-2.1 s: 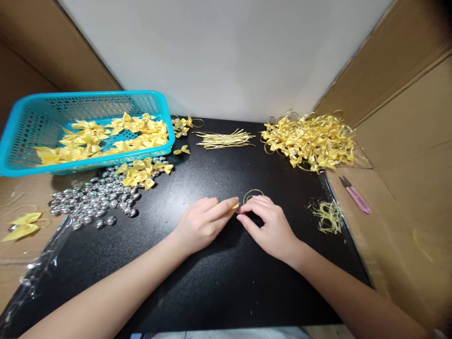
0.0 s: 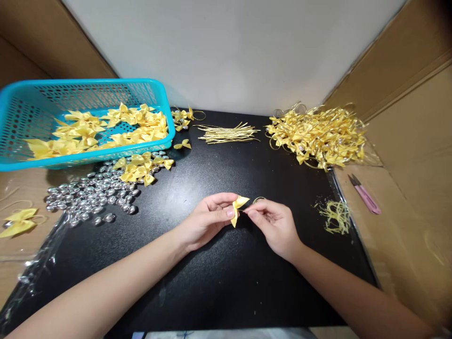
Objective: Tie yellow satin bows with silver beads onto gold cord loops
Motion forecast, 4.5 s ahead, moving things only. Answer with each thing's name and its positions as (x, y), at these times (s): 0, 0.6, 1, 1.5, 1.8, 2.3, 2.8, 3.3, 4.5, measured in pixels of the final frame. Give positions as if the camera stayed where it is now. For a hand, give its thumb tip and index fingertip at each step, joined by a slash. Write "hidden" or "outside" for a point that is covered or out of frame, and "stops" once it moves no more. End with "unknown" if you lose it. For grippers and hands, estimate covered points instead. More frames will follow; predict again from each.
yellow satin bow: (237, 208) (238, 210) (237, 211) (238, 212) (239, 212) (240, 215) (242, 210) (244, 219) (235, 202)
left hand: (238, 214)/(238, 200) (238, 216)/(238, 203) (238, 218)/(239, 207) (239, 218)/(239, 209) (239, 219)/(241, 208) (241, 221)/(244, 208) (243, 218)/(245, 200) (246, 222)/(251, 206) (235, 206)/(238, 192)
right hand: (247, 210)/(245, 217) (247, 210)/(245, 217) (247, 211)/(245, 219) (247, 211)/(245, 220) (246, 211)/(245, 220) (245, 214)/(244, 223) (253, 211)/(252, 204) (248, 212)/(243, 217) unknown

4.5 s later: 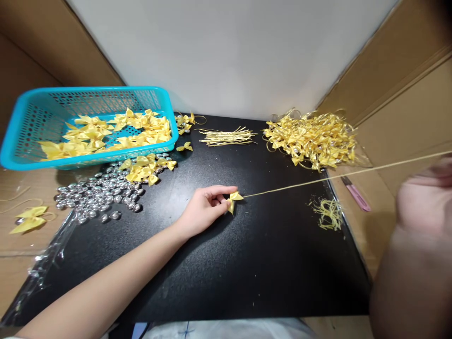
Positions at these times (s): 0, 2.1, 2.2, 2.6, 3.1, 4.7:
yellow satin bow: (234, 200) (226, 195) (225, 192) stops
gold cord with needle: hidden hidden (296, 199) (270, 201) (268, 202) (266, 200)
silver bead: hidden hidden hidden hidden (149, 206) (261, 208)
left hand: (234, 204)/(237, 191) (227, 198)/(218, 193) (223, 194)/(216, 192) (154, 195)/(149, 193) (154, 210)/(151, 211) (260, 210)/(260, 206)

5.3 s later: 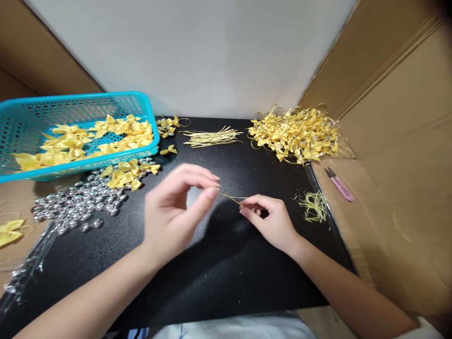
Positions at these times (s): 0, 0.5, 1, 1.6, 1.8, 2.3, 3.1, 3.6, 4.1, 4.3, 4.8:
yellow satin bow: (208, 192) (208, 192) (208, 192) (228, 198) (227, 198) (228, 202) (230, 205) (230, 194) (236, 207) (235, 205) (232, 210)
gold cord with needle: (230, 198) hidden hidden (270, 208) (290, 186) (281, 194) (272, 205) (258, 202) (242, 201) (239, 203) (253, 201)
silver bead: (242, 207) (237, 205) (236, 203) (236, 203) (236, 202) (232, 203) (233, 206) (231, 203) (229, 199) (228, 197) hidden
right hand: (239, 210)/(238, 208) (239, 205)/(236, 205) (246, 204)/(245, 190) (348, 185)/(350, 177) (400, 149)/(398, 133) unknown

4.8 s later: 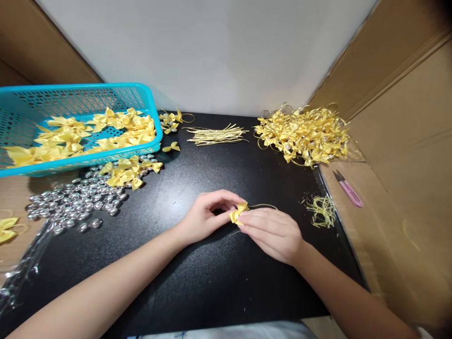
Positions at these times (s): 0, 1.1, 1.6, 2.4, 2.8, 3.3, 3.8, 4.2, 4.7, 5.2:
gold cord with needle: (262, 205) (252, 208) (258, 206) stops
left hand: (239, 216)/(244, 206) (243, 218)/(249, 207) (244, 217)/(246, 215) (245, 219)/(252, 214) (245, 220)/(252, 214) (244, 219)/(255, 214) (243, 219)/(256, 213) (244, 216)/(256, 210) stops
right hand: (245, 231)/(237, 231) (250, 216)/(266, 232) (249, 220)/(266, 231) (247, 219)/(268, 230) (248, 219)/(268, 229) (247, 219)/(267, 228) stops

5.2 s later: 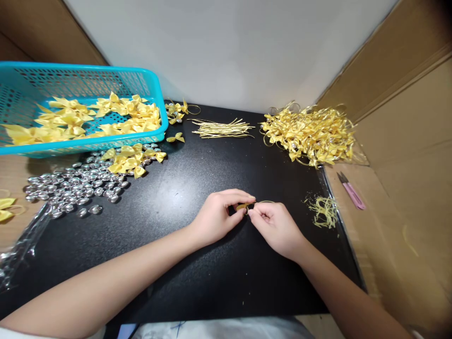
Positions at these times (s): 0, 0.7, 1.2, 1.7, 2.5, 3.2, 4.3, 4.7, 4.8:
yellow satin bow: (242, 206) (243, 206) (242, 207) (245, 203) (247, 211) (254, 220) (251, 216) (253, 211) (253, 210)
gold cord with needle: (263, 202) (263, 202) (264, 201) (250, 207) (251, 215) (249, 202) stops
left hand: (243, 209)/(258, 204) (244, 209)/(258, 204) (245, 209)/(259, 206) (246, 208)/(255, 199) (249, 218)/(254, 205) (247, 216)/(245, 223) (246, 207)/(248, 213) stops
right hand: (250, 213)/(267, 225) (250, 214)/(267, 225) (248, 211)/(264, 225) (244, 213)/(257, 223) (244, 227)/(251, 211) (248, 214)/(247, 217) (249, 208)/(249, 209) (251, 205)/(250, 210) (254, 202)/(253, 207)

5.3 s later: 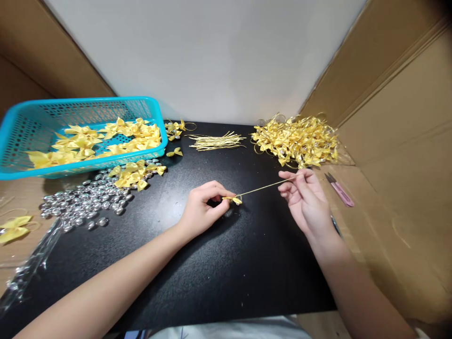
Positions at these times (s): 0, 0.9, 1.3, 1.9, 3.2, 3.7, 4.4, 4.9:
yellow satin bow: (234, 200) (242, 180) (238, 186) (240, 192) (249, 218) (249, 226) hidden hidden
gold cord with needle: (265, 186) (258, 153) (266, 142) (320, 133) (280, 172) (277, 179) (241, 182) (236, 180)
silver bead: (238, 201) (238, 200) (240, 197) (236, 194) (246, 219) hidden hidden hidden
left hand: (228, 198)/(236, 199) (236, 180)/(243, 179) (232, 183)/(239, 184) (233, 190)/(239, 193) (254, 221)/(258, 217) (245, 229)/(259, 230) (219, 238)/(217, 240) (222, 247)/(226, 246)
right hand: (296, 173)/(296, 178) (287, 104)/(291, 114) (339, 59)/(340, 75) outside (339, 116)/(344, 115) (333, 115)/(333, 117) (256, 125)/(257, 125) (225, 133)/(228, 133)

